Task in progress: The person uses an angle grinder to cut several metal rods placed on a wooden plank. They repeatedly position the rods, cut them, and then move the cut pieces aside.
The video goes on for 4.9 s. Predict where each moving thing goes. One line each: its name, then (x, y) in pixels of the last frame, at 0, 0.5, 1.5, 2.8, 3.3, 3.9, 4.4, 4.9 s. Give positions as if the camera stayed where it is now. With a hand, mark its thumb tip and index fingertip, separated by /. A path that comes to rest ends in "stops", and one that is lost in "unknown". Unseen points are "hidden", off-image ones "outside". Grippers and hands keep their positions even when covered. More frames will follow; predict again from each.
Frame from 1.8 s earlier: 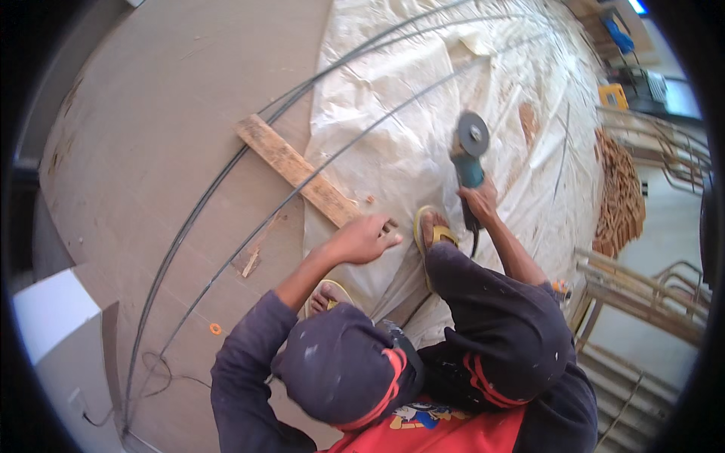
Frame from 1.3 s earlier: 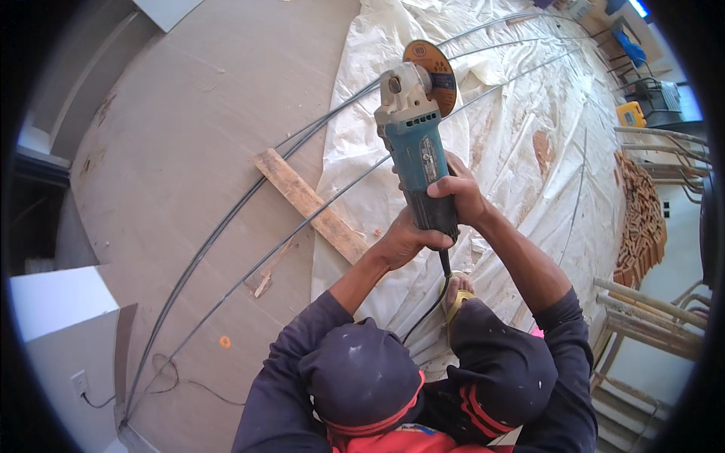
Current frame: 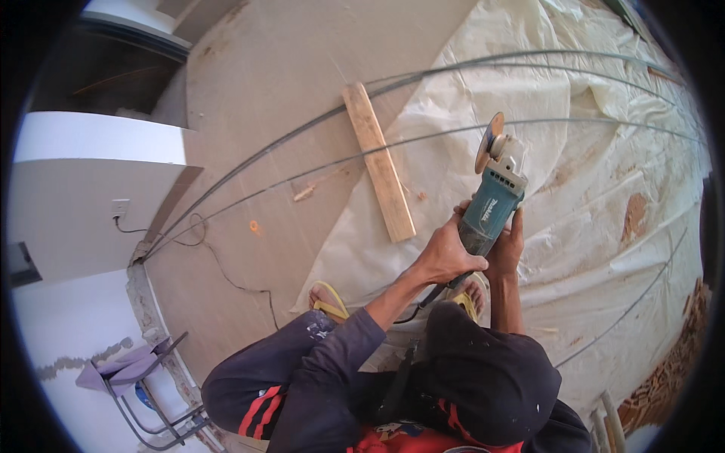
teal angle grinder: (495, 198) (492, 217) (494, 207) (427, 177) (385, 178) (379, 182) stops
left hand: (481, 266)/(467, 208) (478, 277)/(472, 237) (483, 270)/(471, 231) (432, 205)/(438, 187) (397, 203)/(403, 196) (390, 206)/(390, 201) stops
right hand: (519, 208)/(473, 194) (517, 224)/(481, 207) (520, 220)/(478, 208) (412, 217)/(437, 190) (383, 221)/(409, 183) (374, 223)/(403, 189) (372, 222)/(400, 189) (374, 220)/(398, 193)

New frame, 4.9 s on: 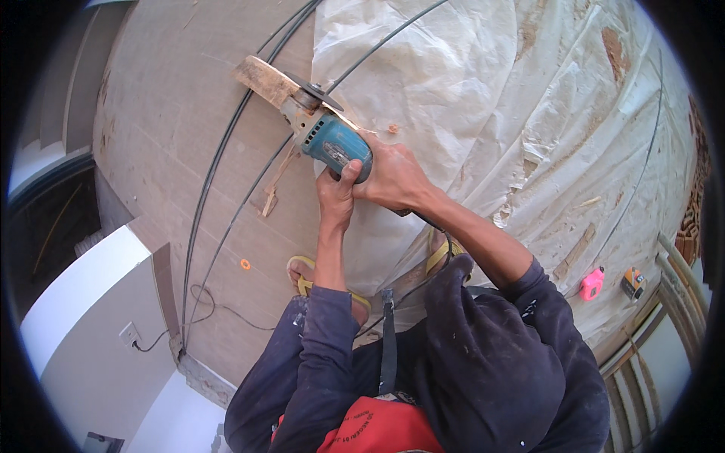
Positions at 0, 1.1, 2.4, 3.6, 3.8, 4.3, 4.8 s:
left hand: (356, 160)/(354, 154) (293, 158)/(292, 161) (284, 149)/(279, 169) stops

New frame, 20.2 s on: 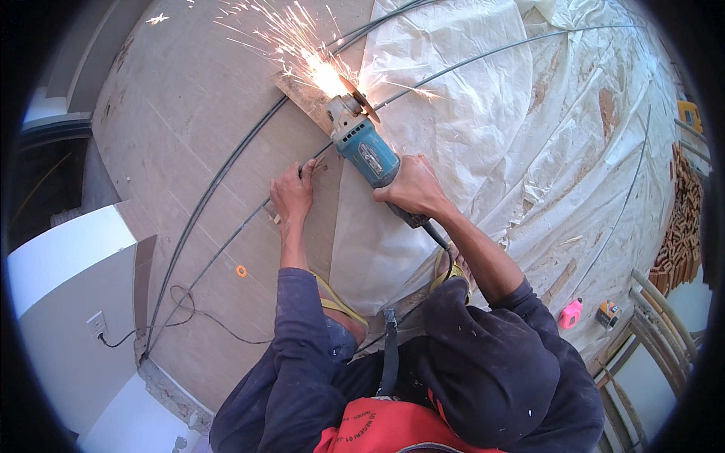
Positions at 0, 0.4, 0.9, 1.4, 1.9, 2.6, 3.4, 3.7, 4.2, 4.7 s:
teal angle grinder: (365, 148) (371, 147) (407, 152) (447, 141) (442, 134) (445, 140) (543, 188) (548, 201) (547, 224) (576, 238)
left hand: (314, 160)/(300, 177) (314, 160)/(300, 176) (330, 160)/(301, 151) (478, 223)/(470, 183) (454, 194)/(416, 169) (449, 195)/(415, 175) (507, 261)/(496, 220) (513, 264)/(509, 225) (508, 280)/(515, 234) (476, 208)/(479, 179)
right hand: (381, 194)/(398, 181) (384, 193)/(400, 176) (409, 198)/(418, 176) (444, 199)/(439, 164) (480, 143)/(437, 138) (478, 146)/(440, 141) (532, 217)/(517, 182) (544, 227)/(527, 187) (528, 234)/(530, 225) (562, 248)/(565, 246)

